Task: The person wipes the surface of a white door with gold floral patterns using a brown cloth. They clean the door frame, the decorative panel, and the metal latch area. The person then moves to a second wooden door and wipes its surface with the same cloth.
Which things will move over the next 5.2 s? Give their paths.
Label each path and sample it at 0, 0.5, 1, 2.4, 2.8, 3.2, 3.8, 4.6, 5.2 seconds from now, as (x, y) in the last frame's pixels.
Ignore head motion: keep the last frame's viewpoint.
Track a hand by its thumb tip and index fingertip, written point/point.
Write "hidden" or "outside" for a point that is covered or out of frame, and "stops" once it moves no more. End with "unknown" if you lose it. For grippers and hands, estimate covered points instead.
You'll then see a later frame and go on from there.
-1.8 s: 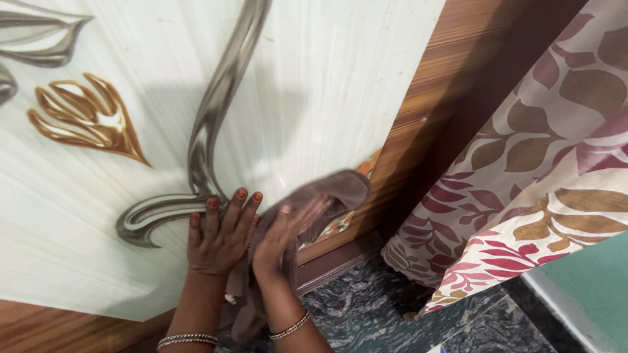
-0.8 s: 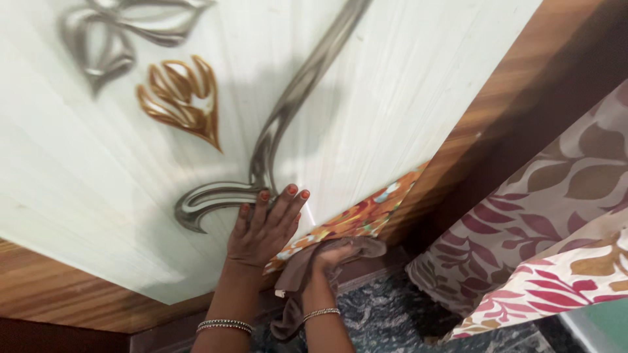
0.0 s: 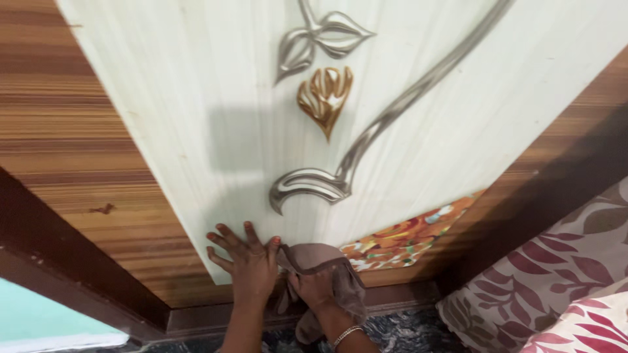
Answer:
brown cloth: (322, 279) (309, 226) (282, 248) (198, 284) (251, 312) (267, 297) (264, 290) (324, 319) (270, 256)
left hand: (278, 240)/(246, 222) (266, 256)/(246, 227) (192, 268)/(185, 260) (105, 307)/(114, 295) (170, 276)/(150, 265) (187, 267)/(162, 253) (145, 283)/(137, 261) (200, 267)/(169, 247) (159, 266)/(157, 240)
right hand: (292, 268)/(292, 249) (307, 194)/(322, 175) (255, 240)/(257, 224) (166, 270)/(163, 251) (211, 309)/(205, 296) (271, 282)/(263, 273) (217, 297)/(213, 279) (301, 308)/(295, 303) (268, 245)/(270, 235)

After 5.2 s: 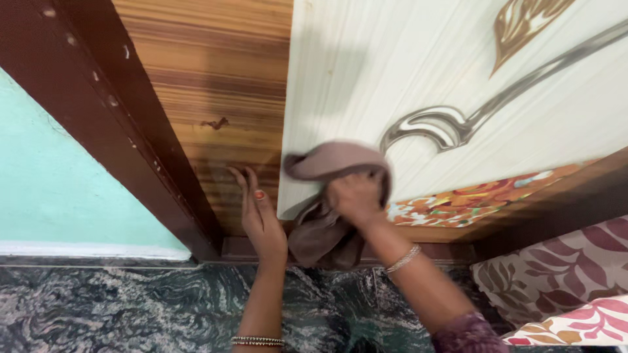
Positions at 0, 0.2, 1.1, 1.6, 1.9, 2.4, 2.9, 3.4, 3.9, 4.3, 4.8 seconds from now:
brown cloth: (334, 201) (317, 242) (279, 154) (280, 235) (303, 261) (437, 180) (383, 237) (393, 250) (476, 207) (438, 244) (428, 255)
left hand: (258, 190)/(247, 166) (270, 189)/(253, 164) (206, 208)/(210, 188) (213, 208)/(216, 195) (251, 195)/(232, 175) (294, 190)/(246, 170) (328, 203)/(316, 164) (334, 201)/(325, 167) (370, 205)/(362, 176) (372, 207)/(369, 183) (373, 209)/(373, 185)
right hand: (333, 191)/(335, 181) (306, 230)/(299, 222) (257, 142)/(249, 111) (247, 231)/(238, 218) (283, 250)/(276, 239) (442, 152)/(457, 134) (359, 224)/(359, 209) (382, 236)/(378, 225) (523, 188)/(553, 186) (506, 224)/(497, 218) (487, 238)/(477, 233)

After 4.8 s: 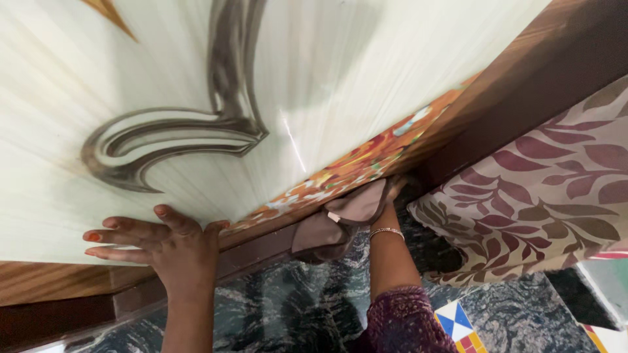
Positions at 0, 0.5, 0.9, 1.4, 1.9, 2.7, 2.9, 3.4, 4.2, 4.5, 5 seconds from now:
brown cloth: (348, 216) (278, 248) (250, 273) (252, 226) (302, 204) (271, 193) (287, 185) (330, 194) (219, 210) (274, 186) (261, 157)
left hand: (226, 219)/(152, 218) (218, 224)/(141, 220) (222, 220)/(147, 215) (194, 217)/(142, 212) (204, 207)/(128, 211) (194, 206)/(130, 209) (183, 209)/(132, 210) (191, 210)/(132, 215) (200, 215)/(142, 189) (198, 229)/(151, 183) (93, 265)/outside
right hand: (397, 174)/(389, 170) (335, 191)/(321, 178) (322, 201)/(304, 180) (217, 191)/(261, 164) (383, 153)/(398, 155) (246, 154)/(288, 133) (299, 127)/(347, 96) (386, 142)/(399, 142) (173, 221)/(175, 198) (262, 147)/(290, 127) (188, 140)/(205, 115)

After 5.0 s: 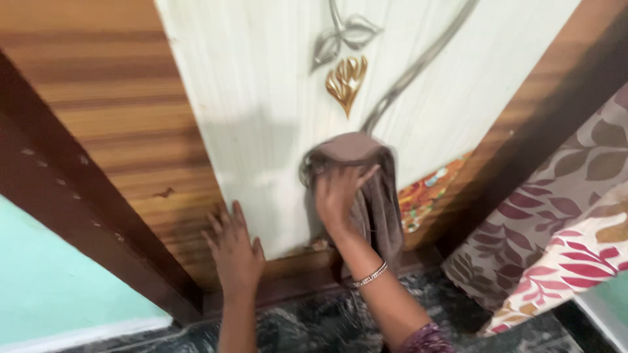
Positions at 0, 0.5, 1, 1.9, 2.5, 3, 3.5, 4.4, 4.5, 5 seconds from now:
brown cloth: (361, 191) (247, 132) (152, 139) (288, 65) outside outside outside (326, 115) (307, 128) outside
left hand: (259, 236)/(233, 201) (248, 244)/(220, 210) (215, 247)/(191, 230) (233, 241)/(206, 218) outside unknown
right hand: (323, 175)/(333, 164) (213, 67)/(168, 17) (79, 79)/outside outside outside outside outside (326, 109)/(319, 96) (313, 131)/(304, 117) outside

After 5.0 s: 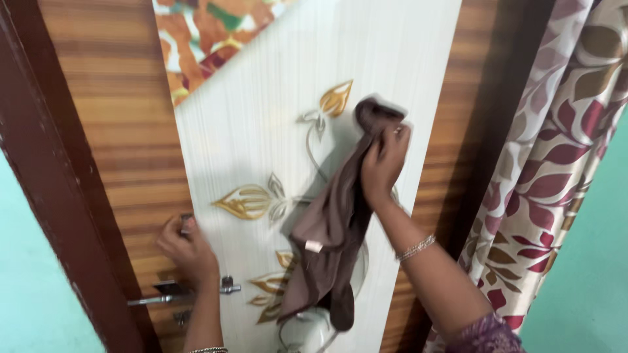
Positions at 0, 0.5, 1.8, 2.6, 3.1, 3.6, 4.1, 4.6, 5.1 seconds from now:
brown cloth: (339, 216) (369, 220) (388, 218) (417, 207) (433, 197) (460, 174) (437, 257) (496, 165) (436, 254)
left hand: (190, 216)/(182, 215) (282, 169)/(257, 142) (265, 160)/(251, 136) (361, 159)/(361, 134) (362, 156)/(362, 132) (360, 146)/(360, 124) (367, 162)/(363, 136) (361, 175)/(357, 151) (367, 176)/(361, 153)
right hand: (378, 140)/(381, 129) (346, 165)/(353, 147) (387, 163)/(383, 148) (392, 172)/(397, 159) (436, 134)/(449, 119) (453, 123)/(472, 110) (423, 224)/(418, 217) (512, 83)/(533, 69) (420, 211)/(432, 207)

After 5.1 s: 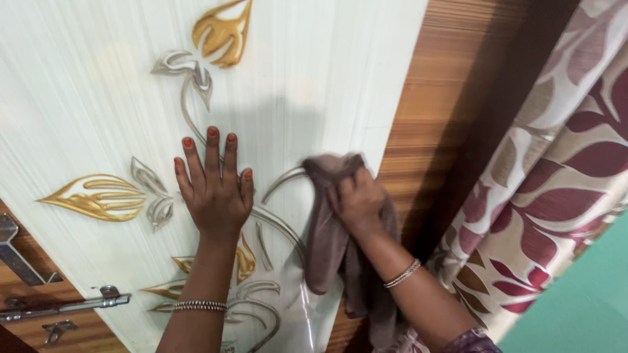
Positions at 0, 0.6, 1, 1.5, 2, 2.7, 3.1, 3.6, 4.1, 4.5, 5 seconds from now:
brown cloth: (343, 235) (294, 255) (266, 168) (272, 251) (318, 312) hidden hidden hidden hidden hidden hidden
left hand: (246, 167)/(232, 135) (238, 174)/(224, 141) (215, 189)/(198, 163) (241, 233)/(208, 202) (309, 334)/(285, 289) outside unknown
right hand: (331, 183)/(344, 178) (293, 196)/(292, 191) (240, 60)/(247, 13) (243, 203)/(236, 182) (319, 240)/(317, 223) unknown

